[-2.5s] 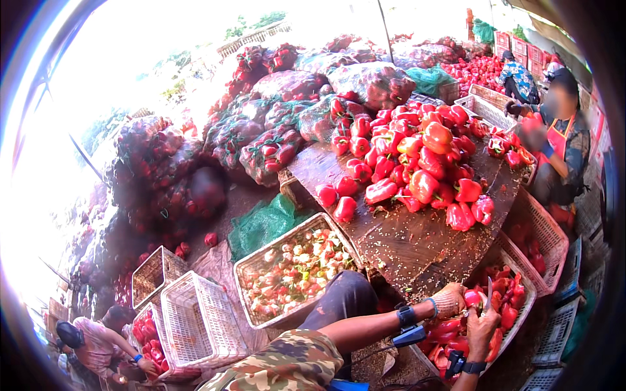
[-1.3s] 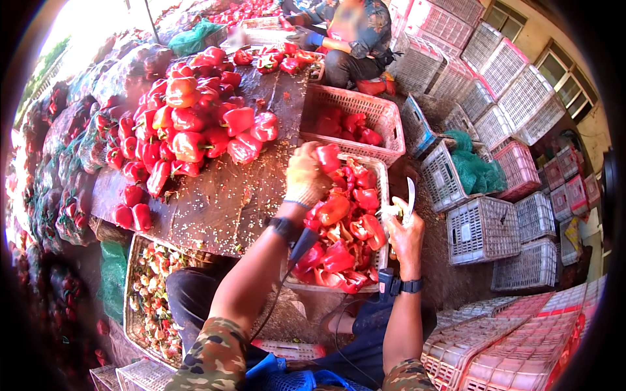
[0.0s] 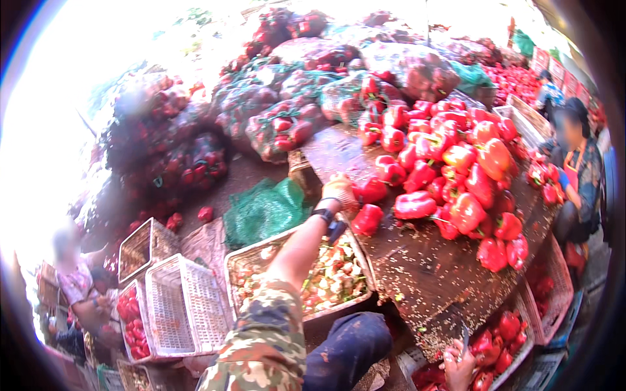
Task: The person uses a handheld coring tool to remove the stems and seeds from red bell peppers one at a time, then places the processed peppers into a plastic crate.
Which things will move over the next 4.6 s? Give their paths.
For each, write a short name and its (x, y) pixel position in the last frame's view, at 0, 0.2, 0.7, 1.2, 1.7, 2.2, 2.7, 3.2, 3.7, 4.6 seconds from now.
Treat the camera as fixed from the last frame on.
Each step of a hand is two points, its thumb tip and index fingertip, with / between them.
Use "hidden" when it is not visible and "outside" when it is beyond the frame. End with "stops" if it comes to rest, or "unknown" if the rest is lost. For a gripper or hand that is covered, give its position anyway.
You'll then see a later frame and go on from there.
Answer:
curved coring knife: (465, 337) (474, 340) (493, 309) (509, 350) (485, 383) hidden hidden hidden (496, 353) (485, 368)
large red bell pepper: (350, 193) (353, 192) (414, 223) (489, 347) (474, 366) (457, 361) (456, 331) (468, 320) (473, 354) (460, 369)
left hand: (356, 205)/(350, 186) (362, 199)/(354, 189) (404, 253)/(421, 212) (476, 344)/(502, 309) (473, 371)/(485, 356) (432, 366)/(452, 354) (462, 328)/(472, 321) (464, 320)/(475, 303) (464, 369)/(494, 336) (461, 363)/(469, 354)
right hand: (445, 355)/(453, 342) (450, 360)/(453, 351) (483, 320)/(478, 306) (469, 363)/(496, 341) (458, 380)/(505, 364) (450, 374)/(487, 364) (448, 370)/(462, 364) (444, 372)/(463, 360) (455, 376)/(485, 344) (457, 387)/(465, 372)

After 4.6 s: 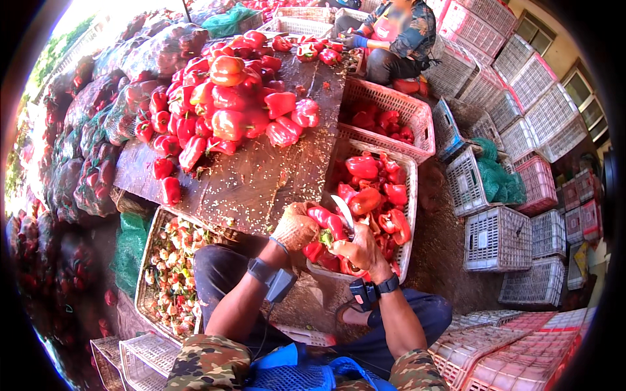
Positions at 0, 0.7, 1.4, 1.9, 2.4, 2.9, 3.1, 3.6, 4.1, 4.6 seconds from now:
curved coring knife: (344, 212) (368, 212) (391, 213) (347, 214) (358, 210) (369, 206) (389, 208) (452, 215) (350, 215) (530, 236)
large red bell pepper: (326, 231) (399, 227) (353, 218) (344, 222) (342, 221) (344, 224) (346, 225) hidden hidden hidden
pale pepper core: hidden hidden hidden hidden hidden (353, 221) (361, 221) (431, 218) hidden hidden
left hand: (322, 226)/(324, 215) (333, 204)/(333, 199) (350, 232)/(356, 217) (343, 233)/(349, 216) (343, 234)/(347, 214) (339, 231)/(347, 222) (337, 226)/(342, 223) (352, 221)/(353, 212) (354, 223)/(355, 214) (279, 221)/(290, 185)
right hand: (334, 245)/(331, 230) (416, 231)/(390, 222) (362, 231)/(376, 208) (348, 233)/(352, 204) (342, 235)/(344, 212) (352, 226)/(343, 219) (365, 219)/(356, 219) (425, 219)/(423, 213) (352, 238)/(356, 215) (505, 247)/(516, 229)

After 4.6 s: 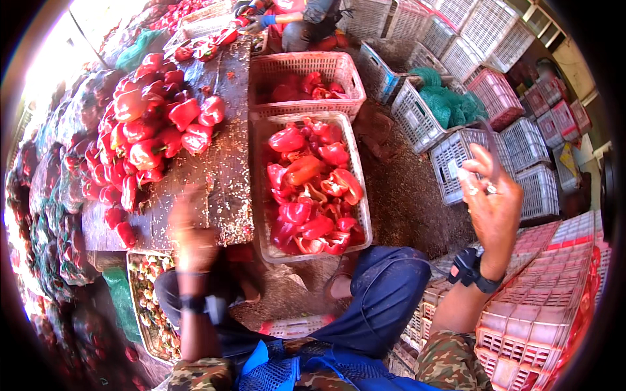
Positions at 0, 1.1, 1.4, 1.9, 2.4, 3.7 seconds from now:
curved coring knife: (491, 152) (504, 236) (505, 237) (504, 243) (514, 235) (498, 221)
left hand: (208, 230)/(201, 192) (338, 228)/(341, 209) (343, 212)/(351, 189) (329, 218)/(349, 211) (319, 184)/(308, 167) (309, 197)/(303, 180)
right hand: (460, 175)/(469, 149) (480, 234)/(487, 220) (480, 235)/(487, 221) (477, 241)/(484, 230) (488, 231)/(494, 219) (475, 223)/(481, 211)

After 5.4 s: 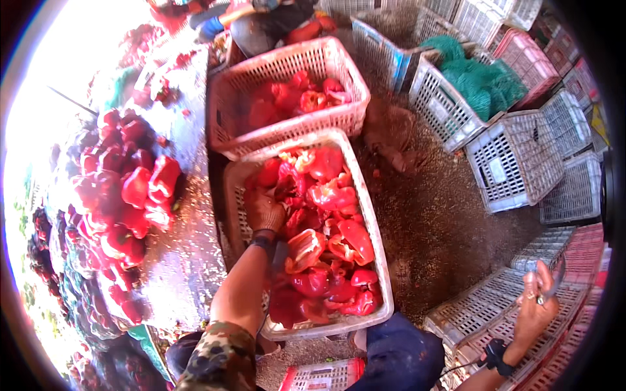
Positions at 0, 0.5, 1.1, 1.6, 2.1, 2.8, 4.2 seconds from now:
curved coring knife: (555, 281) (551, 295) (549, 289) (541, 283) (534, 289) (540, 280) (510, 62)
red pepper half: (266, 174) (263, 208) (263, 208) hidden hidden hidden hidden
left hand: (285, 196)/(277, 178) (337, 184)/(331, 169) (331, 182)/(329, 165) (295, 190)/(282, 184) (291, 179)/(276, 169) (280, 204)/(271, 186) (301, 247)/(277, 228)
right hand: (531, 279)/(537, 265) (530, 291)/(536, 279) (528, 289)/(535, 277) (526, 286)/(531, 275) (527, 282)/(532, 272) (521, 282)/(527, 271) (554, 135)/(545, 95)

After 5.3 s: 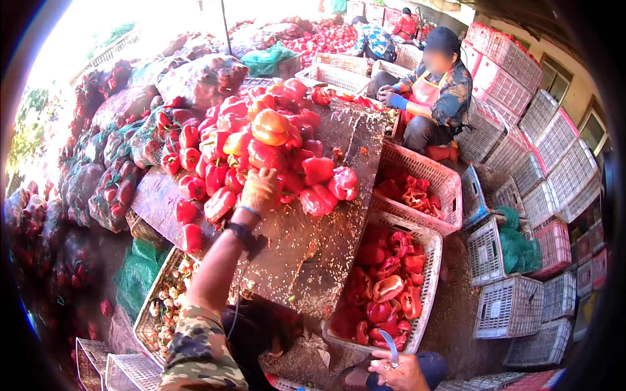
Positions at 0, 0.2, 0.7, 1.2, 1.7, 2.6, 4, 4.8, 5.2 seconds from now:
curved coring knife: (389, 346) (382, 349) (354, 307) (355, 295) (385, 322) (368, 322) (407, 315) (389, 313) (427, 298)
orange-red bell pepper: (264, 186) (258, 197) (220, 205) (325, 292) (345, 314) (346, 326) (334, 312) (356, 331) (355, 326)
pepper core with green stem: hidden hidden hidden hidden hidden hidden hidden (373, 323) (411, 305)
left hand: (276, 189)/(273, 182) (263, 185)/(258, 173) (244, 204)/(242, 200) (322, 281)/(325, 268) (344, 295)/(351, 292) (347, 327)/(342, 307) (339, 298)/(347, 301) (357, 322)/(362, 324) (360, 318)/(368, 314)
right hand: (377, 360)/(377, 349) (363, 364)/(358, 358) (341, 322)/(333, 320) (354, 309)/(340, 322) (367, 339)/(369, 323) (347, 340)/(362, 316) (389, 329)/(409, 308) (369, 329)/(379, 311) (403, 309)/(413, 296)

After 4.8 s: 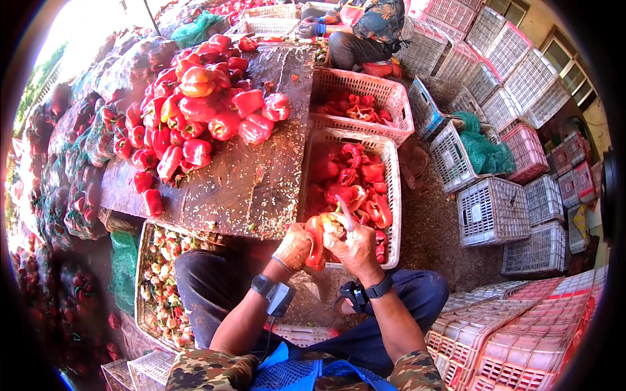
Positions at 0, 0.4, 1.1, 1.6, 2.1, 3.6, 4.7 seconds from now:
curved coring knife: (345, 212) (386, 193) (312, 205) (313, 226) (319, 210) (329, 219) (398, 228)
small red bell pepper: (152, 202) (152, 202) (152, 202) (150, 205) (150, 213) (310, 232) (347, 234)
pepper core with green stem: (334, 228) (371, 204) (185, 214) hidden hidden hidden hidden
left hand: (316, 230)/(326, 234) (324, 231)/(333, 225) (190, 229)/(193, 221) (161, 195)/(159, 196) (150, 203)/(150, 203) (303, 231)/(303, 214) (310, 199)/(313, 202)
right hand: (328, 232)/(335, 212) (364, 209)/(371, 195) (299, 234)/(301, 209) (305, 247)/(306, 231) (311, 226)/(305, 230) (309, 244)/(323, 220) (365, 229)/(366, 221)

